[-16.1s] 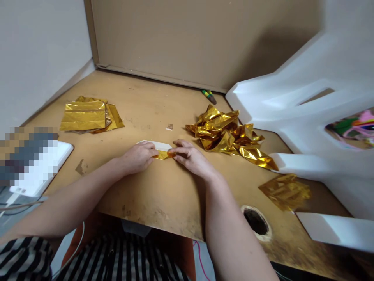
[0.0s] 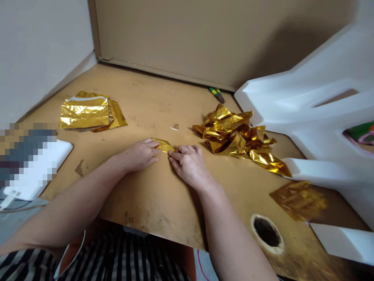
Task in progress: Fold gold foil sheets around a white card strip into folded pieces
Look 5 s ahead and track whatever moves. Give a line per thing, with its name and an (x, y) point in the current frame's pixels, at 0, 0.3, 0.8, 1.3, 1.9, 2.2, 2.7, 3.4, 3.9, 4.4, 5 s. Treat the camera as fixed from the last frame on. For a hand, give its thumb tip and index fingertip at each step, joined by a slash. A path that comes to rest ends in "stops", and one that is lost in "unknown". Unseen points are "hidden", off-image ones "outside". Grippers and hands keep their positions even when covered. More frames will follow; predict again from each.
left hand: (157, 158)/(160, 155) (158, 158)/(164, 154) (168, 162)/(167, 146) (163, 164)/(155, 142) unknown
right hand: (170, 156)/(166, 157) (157, 157)/(157, 144) (157, 161)/(162, 142) (157, 159)/(163, 143) (150, 156)/(154, 141) (156, 158)/(160, 142) (158, 156)/(162, 142) (152, 155)/(157, 140) (158, 159)/(162, 143) (158, 158)/(162, 143) (154, 157)/(157, 142)

